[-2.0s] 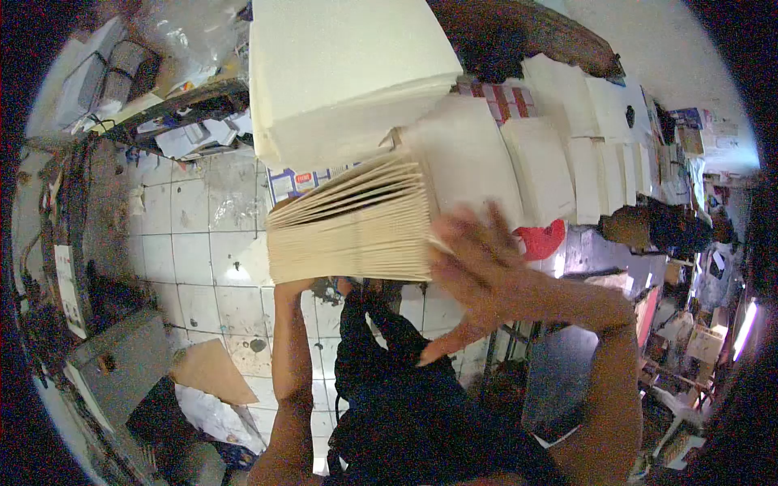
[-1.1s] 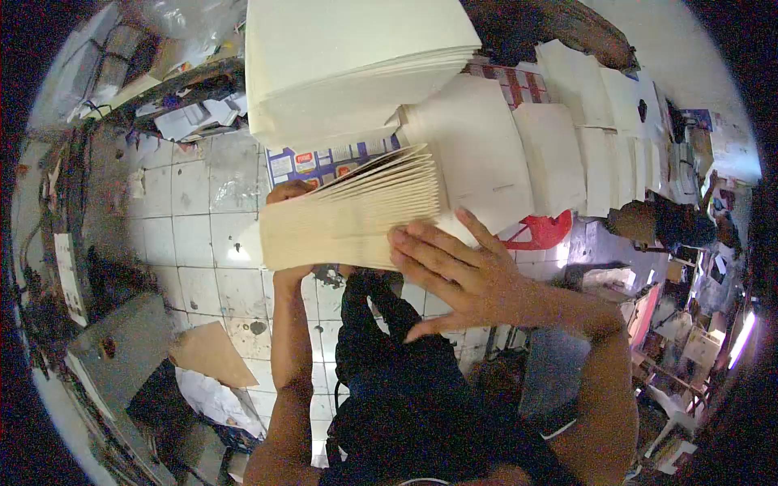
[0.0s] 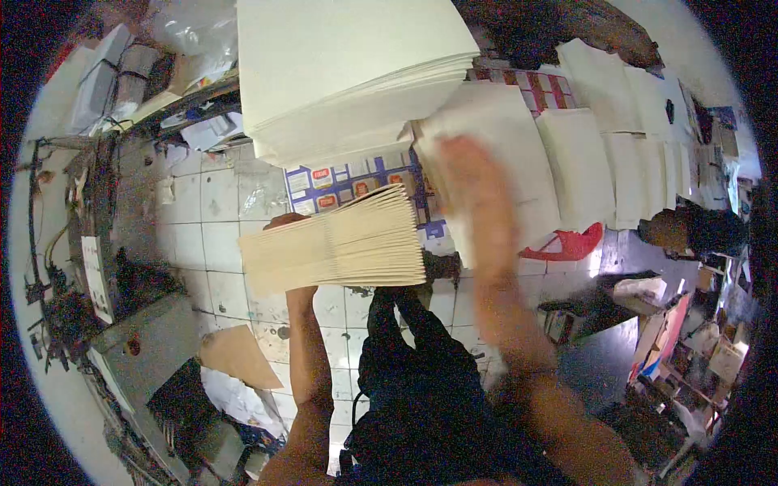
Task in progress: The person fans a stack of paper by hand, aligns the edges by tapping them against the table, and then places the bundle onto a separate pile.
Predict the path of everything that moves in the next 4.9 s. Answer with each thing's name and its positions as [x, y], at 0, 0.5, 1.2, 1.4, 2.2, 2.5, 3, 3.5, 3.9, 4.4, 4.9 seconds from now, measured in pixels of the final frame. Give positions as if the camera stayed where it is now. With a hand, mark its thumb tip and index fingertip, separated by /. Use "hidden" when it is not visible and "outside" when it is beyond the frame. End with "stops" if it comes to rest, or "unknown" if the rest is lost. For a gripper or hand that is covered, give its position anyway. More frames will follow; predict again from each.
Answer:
neat stack of folded cream paper: [338, 247] [343, 233] [345, 247] [336, 253] [342, 261] [338, 261] [336, 262] [332, 260] [350, 263] [343, 265] [350, 269]
left hand: [321, 237]/[293, 220] [327, 243]/[303, 229] [326, 241]/[301, 228] [317, 255]/[299, 229] outside outside outside [164, 236]/[168, 152] [333, 311]/[278, 261] [276, 238]/[254, 208] [289, 253]/[284, 222]
right hand: [421, 293]/[438, 151] [443, 123]/[478, 70] [427, 347]/[429, 168] [375, 300]/[406, 178] [374, 286]/[380, 219] [374, 285]/[380, 219] [375, 290]/[381, 218] [371, 284]/[380, 216] [388, 271]/[412, 211] [378, 235]/[392, 182] [402, 260]/[417, 192]

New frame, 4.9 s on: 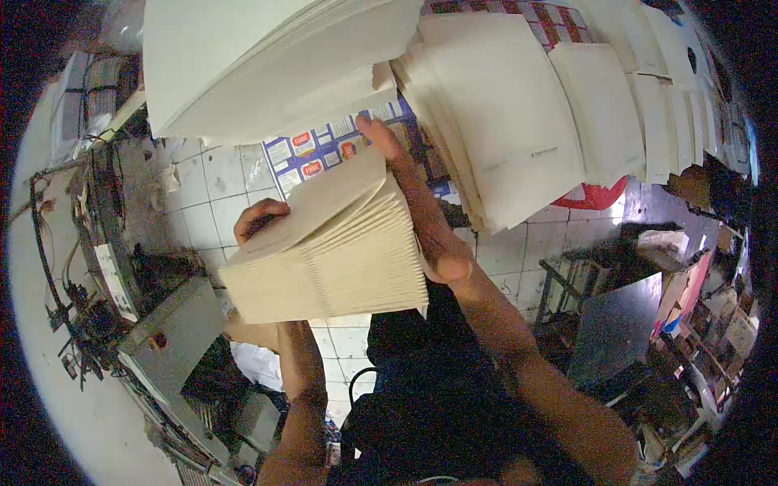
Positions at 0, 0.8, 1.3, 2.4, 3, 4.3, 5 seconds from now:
neat stack of folded cream paper: [332, 253] [331, 242] [327, 247] [326, 208] [335, 196] [329, 186] [329, 186]
loose stack of folded cream paper: [501, 119] [501, 119] [501, 119] [501, 119] [501, 119] [531, 102] [486, 171]
left hand: [267, 241]/[257, 206] [265, 249]/[232, 211] [274, 228]/[268, 211] [265, 221]/[283, 212] [280, 209]/[279, 206] [534, 103]/[516, 110] [480, 171]/[467, 173]
right hand: [390, 239]/[403, 152] [381, 265]/[383, 144] [376, 244]/[375, 161] [358, 227]/[383, 192] [500, 284]/[517, 245] [554, 171]/[555, 120] [543, 198]/[524, 189]

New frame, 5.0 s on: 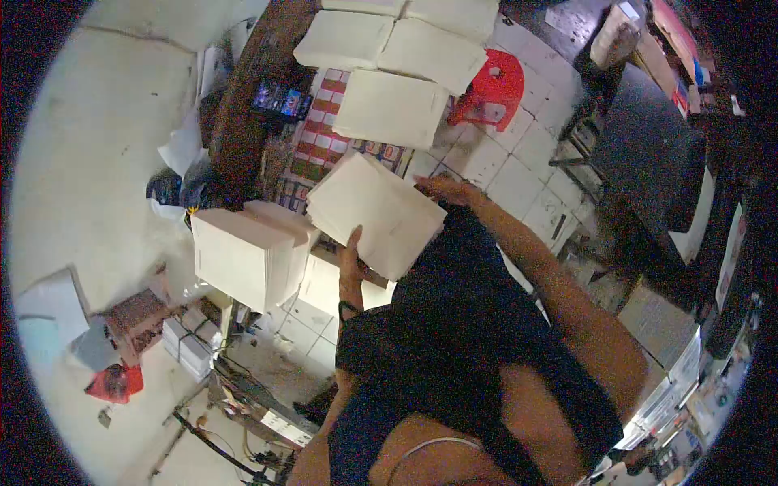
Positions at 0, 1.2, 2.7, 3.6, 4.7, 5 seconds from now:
loose stack of folded cream paper: [376, 214] [325, 187] [329, 190] [313, 186] [322, 192] [337, 186]
left hand: [358, 230]/[367, 227] [308, 226]/[301, 222] [273, 220]/[288, 194] [368, 150]/[298, 118] [358, 147]/[286, 127] [332, 150]/[271, 136]
right hand: [418, 186]/[416, 185] [357, 168]/[330, 148] [338, 150]/[318, 143] [366, 179]/[329, 137] [339, 127]/[331, 150] [339, 117]/[328, 151]

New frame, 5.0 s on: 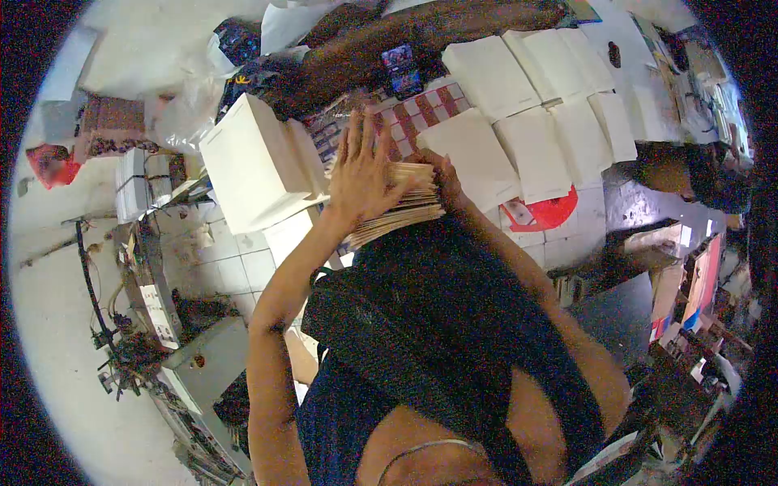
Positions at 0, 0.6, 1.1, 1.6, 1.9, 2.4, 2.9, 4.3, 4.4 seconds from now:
loose stack of folded cream paper: [391, 199] [372, 193] [387, 193] [371, 192] [391, 201] [384, 207] [371, 216] [399, 192] [362, 192]
left hand: [423, 180]/[390, 116] [451, 213]/[415, 136] [408, 216]/[364, 155] [453, 227]/[430, 148] [423, 190]/[388, 122] [374, 172]/[364, 161] [362, 180]/[353, 166] [411, 181]/[381, 134] [447, 200]/[415, 133]
right hand: [446, 153]/[407, 162] [436, 150]/[409, 165] [431, 155]/[412, 167] [439, 159]/[414, 158] [425, 158]/[405, 162] [393, 205]/[397, 172] [354, 244]/[347, 165] [415, 151]/[398, 146] [414, 149]/[393, 149]

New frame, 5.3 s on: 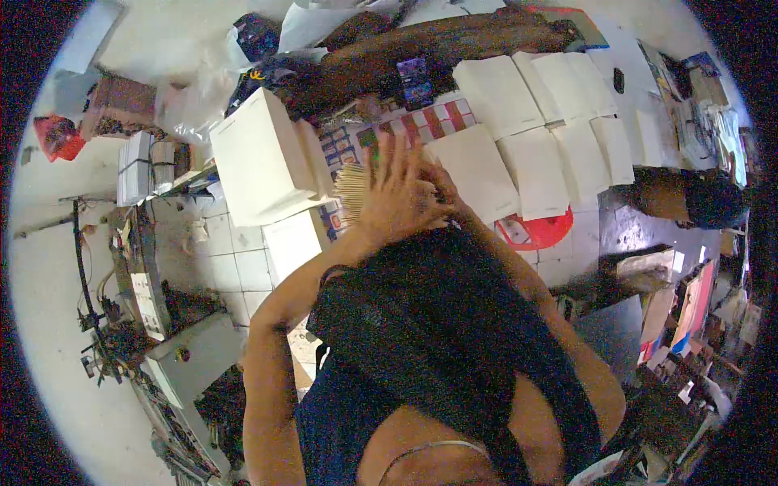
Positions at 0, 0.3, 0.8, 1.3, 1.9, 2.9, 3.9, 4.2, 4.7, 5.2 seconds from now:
loose stack of folded cream paper: [365, 194] [399, 195] [405, 200] [401, 202] [399, 228] [396, 214] [393, 227] [392, 229] [380, 168] [381, 191]
left hand: [450, 213]/[418, 141] [419, 197]/[379, 137] [437, 204]/[406, 132] [412, 188]/[375, 132] [414, 192]/[378, 137] [443, 204]/[409, 135] [358, 193]/[361, 191] [350, 199]/[364, 207] [330, 176]/[348, 173] [365, 218]/[352, 190]
right hand: [432, 167]/[410, 161] [432, 159]/[410, 163] [433, 168]/[408, 173] [440, 156]/[405, 174] [432, 174]/[413, 181] [439, 165]/[411, 175] [417, 203]/[424, 194] [419, 209]/[415, 215] [416, 175]/[434, 135] [413, 214]/[414, 168]

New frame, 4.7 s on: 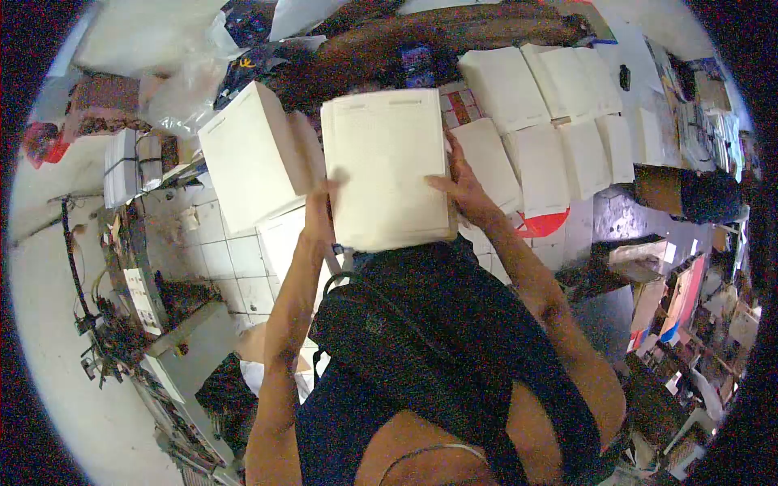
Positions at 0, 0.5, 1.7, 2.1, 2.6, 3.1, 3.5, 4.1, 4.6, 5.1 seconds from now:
loose stack of folded cream paper: [388, 170] [386, 190] [391, 214] [388, 205] [385, 204] [387, 203] [386, 201] [407, 201] [402, 194] [403, 208]
left hand: [334, 178]/[352, 173] [370, 218]/[354, 188] [378, 199]/[368, 182] [393, 199]/[371, 159] [389, 201]/[369, 163] [387, 199]/[369, 167] [390, 202]/[368, 166] [429, 195]/[392, 140] unknown
right hand: [427, 180]/[444, 134] [420, 216]/[421, 167] [388, 217]/[392, 160] [382, 222]/[394, 152] [366, 214]/[371, 140] [379, 209]/[382, 149] [375, 207]/[380, 145] [439, 143]/[412, 163] [440, 143]/[410, 161] [410, 171]/[406, 148]

